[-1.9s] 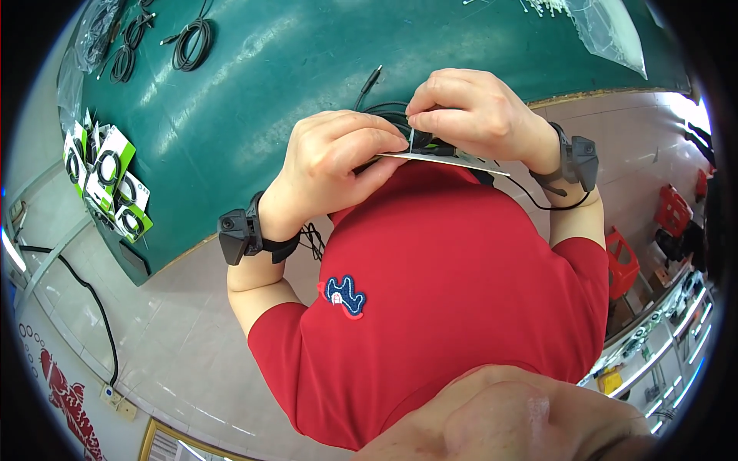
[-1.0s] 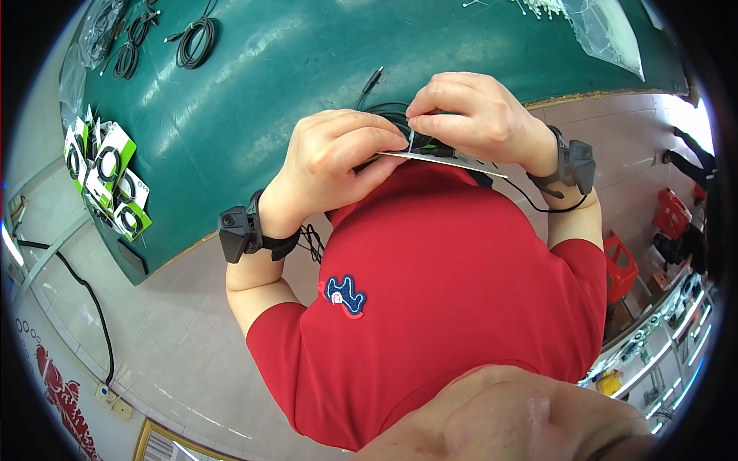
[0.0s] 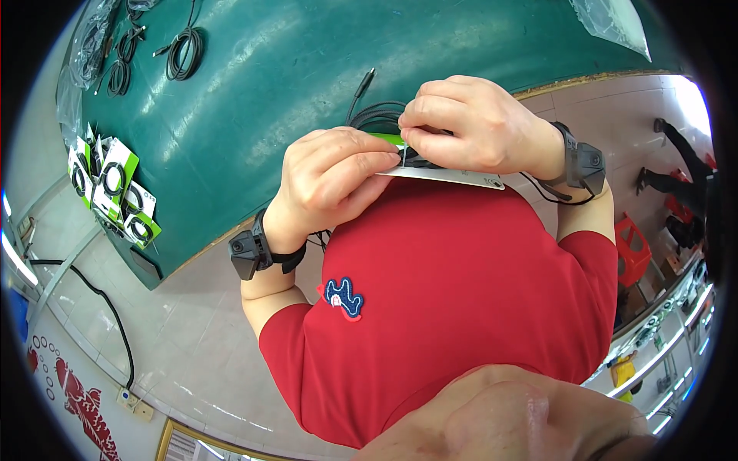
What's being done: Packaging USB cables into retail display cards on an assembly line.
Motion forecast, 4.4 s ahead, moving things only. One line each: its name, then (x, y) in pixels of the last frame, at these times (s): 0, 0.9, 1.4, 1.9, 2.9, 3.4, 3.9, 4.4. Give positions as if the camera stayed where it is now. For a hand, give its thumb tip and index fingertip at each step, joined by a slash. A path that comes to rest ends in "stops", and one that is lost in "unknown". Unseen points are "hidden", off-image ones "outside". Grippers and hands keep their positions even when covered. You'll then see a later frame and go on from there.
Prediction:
green and white display card: (429, 173) (430, 170) (431, 172) (431, 172) (432, 168) (432, 144) (431, 161) (430, 170)
white zip tie: (405, 153) (403, 150) (404, 152) (403, 150) (403, 135) (405, 119) (410, 134) (406, 150)
left hand: (385, 167)/(388, 159) (385, 165)/(388, 155) (384, 166)/(388, 156) (384, 167)/(388, 158) (386, 164)/(390, 155) (392, 145)/(391, 134) (389, 161)/(388, 152) (383, 167)/(390, 154)
right hand: (427, 142)/(422, 134) (431, 140)/(424, 131) (430, 139)/(427, 132) (429, 137)/(428, 131) (425, 128)/(420, 119) (427, 114)/(423, 107) (430, 117)/(426, 114) (432, 140)/(428, 130)

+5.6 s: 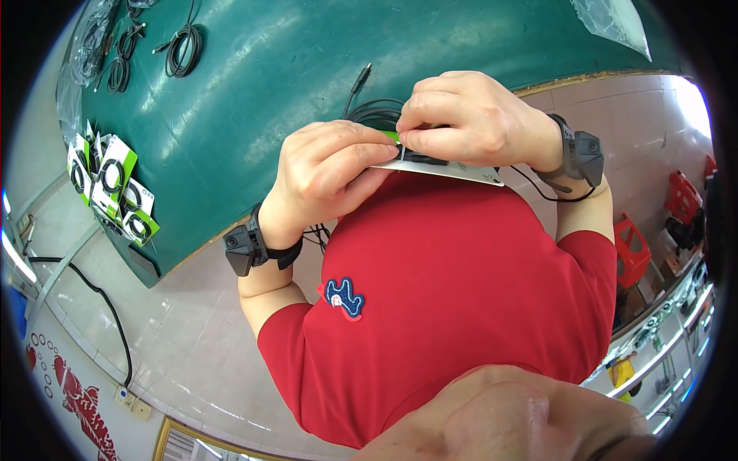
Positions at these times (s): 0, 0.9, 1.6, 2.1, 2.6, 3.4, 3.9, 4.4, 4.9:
green and white display card: (427, 167) (433, 153) (395, 123) (381, 107) (374, 104) (372, 124) (376, 142) (378, 130) (373, 143)
white zip tie: (401, 151) (402, 148) (370, 105) (366, 95) (354, 96) (342, 89) (348, 109) (354, 135) (352, 128)
left hand: (384, 163)/(387, 152) (389, 148)/(388, 142) (366, 109)/(352, 105) (357, 95)/(343, 85) (349, 92)/(337, 84) (345, 104)/(343, 80) (353, 123)/(354, 104) (347, 132)/(348, 115) (348, 135)/(346, 112)
right hand: (426, 143)/(423, 134) (427, 135)/(416, 126) (415, 63)/(405, 42) (381, 112)/(367, 101) (373, 104)/(358, 95) (353, 90)/(351, 83) (359, 109)/(358, 104) (385, 153)/(375, 145) (364, 143)/(352, 136)

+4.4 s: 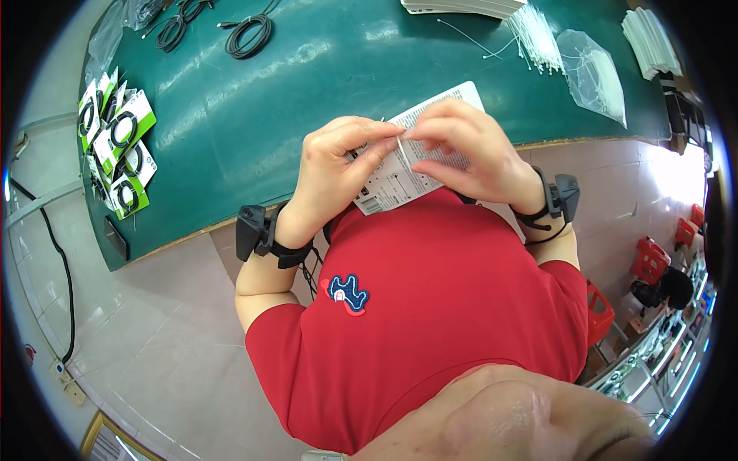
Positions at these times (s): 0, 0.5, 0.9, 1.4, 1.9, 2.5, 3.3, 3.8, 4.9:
green and white display card: (415, 150) (414, 156) (412, 160) (422, 154) (421, 140) (421, 152) (419, 143) (420, 143) (409, 104)
coiled black USB cable: hidden hidden hidden (402, 121) (377, 112) (383, 129) (386, 119) (386, 120) (370, 87)
white zip tie: (400, 146) (400, 141) (395, 141) (413, 163) (403, 154) (403, 170) (401, 156) (403, 157) (407, 137)
left hand: (389, 146)/(395, 133) (391, 148)/(397, 128) (390, 148)/(398, 131) (395, 156)/(402, 141) (385, 151)/(393, 146) (390, 168)/(393, 160) (389, 155)/(392, 147) (391, 156)/(392, 150) (385, 132)/(387, 119)
right hand: (423, 164)/(423, 153) (407, 154)/(405, 143) (405, 149)/(403, 138) (421, 188)/(416, 179) (419, 187)/(415, 169) (415, 183)/(404, 172) (415, 178)/(414, 172) (415, 178)/(414, 171) (433, 117)/(421, 121)

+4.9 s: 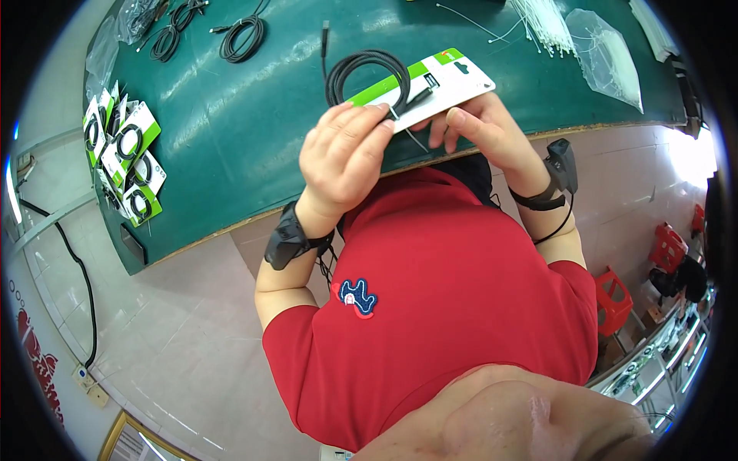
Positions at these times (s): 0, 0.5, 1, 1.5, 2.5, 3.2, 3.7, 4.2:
green and white display card: (409, 98) (406, 102) (400, 104) (402, 108) (403, 120) (403, 125) (401, 124) (403, 117)
coiled black USB cable: (367, 83) (387, 101) (394, 101) (395, 102) (395, 118) stops
white zip tie: (409, 133) (424, 138) (430, 143) (428, 145) (431, 149) (433, 153) stops
left hand: (386, 128)/(386, 116) (399, 139)/(400, 128) (391, 138)/(401, 128) (390, 136)/(400, 128) (380, 116)/(374, 102) (382, 121)/(374, 106) (378, 121)/(373, 104) (404, 159)/(398, 143)
right hand: (436, 111)/(424, 114) (441, 103)/(432, 106) (440, 120)/(437, 107) (436, 129)/(435, 117) (395, 96)/(395, 85) (400, 102)/(397, 93) (402, 104)/(397, 90) (425, 132)/(417, 118)

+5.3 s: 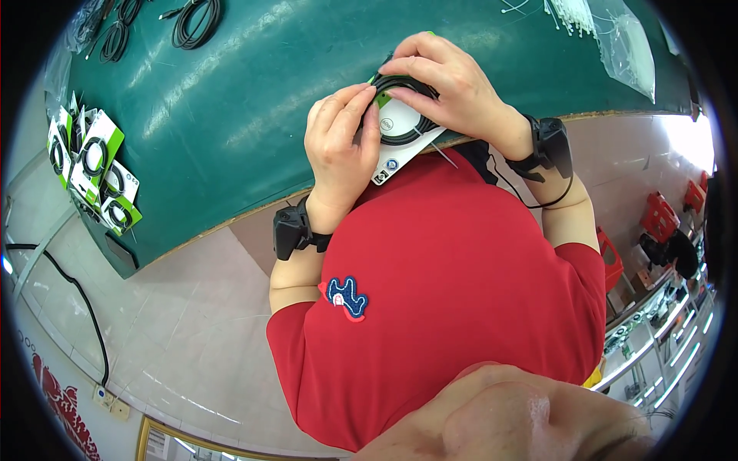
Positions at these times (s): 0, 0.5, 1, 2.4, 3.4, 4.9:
green and white display card: (400, 115) (405, 127) (405, 137) (434, 120) (441, 144) (426, 163)
coiled black USB cable: (404, 109) (402, 127) (405, 140) (428, 135) (434, 158) hidden
white zip tie: (437, 149) (440, 162) (443, 167) (440, 159) (445, 168) hidden
white zip tie: hidden hidden hidden (500, 9) (469, 56) (419, 117)
left hand: (374, 108)/(372, 91) (380, 118)/(367, 96) (387, 132)/(374, 102) (391, 139)/(400, 135) (397, 163)/(414, 159) (402, 194)/(403, 195)
right hand: (398, 86)/(390, 72) (402, 104)/(393, 95) (408, 113)/(400, 103) (501, 3)/outside (468, 55)/(453, 58) (415, 119)/(416, 120)

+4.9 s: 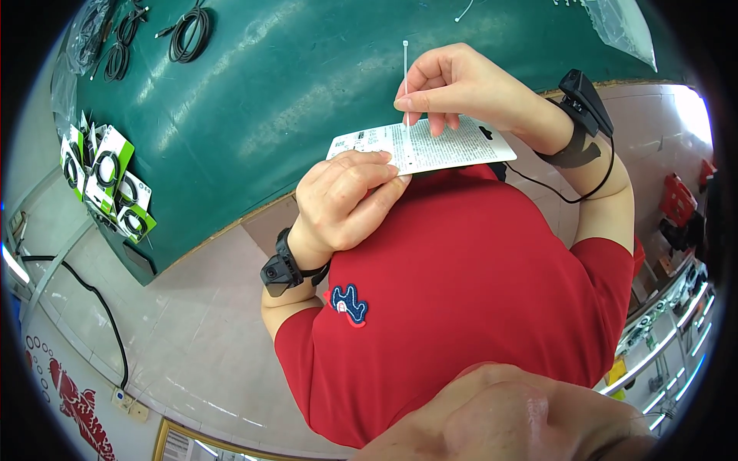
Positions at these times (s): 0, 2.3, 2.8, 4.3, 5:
green and white display card: (417, 148) (416, 150) (418, 141) (375, 94) (377, 92)
coiled black USB cable: hidden hidden (434, 161) (395, 105) (395, 103)
white zip tie: (406, 101) (408, 126) (405, 126) (372, 125) (369, 122)
left hand: (396, 181)/(396, 181) (392, 174)/(390, 177) (392, 171)/(390, 169) (362, 135)/(363, 132) (357, 136)/(360, 134)
right hand: (400, 104)/(404, 106) (403, 133)/(407, 133) (397, 90)/(395, 92) (405, 157)/(394, 160) (402, 174)/(401, 169)

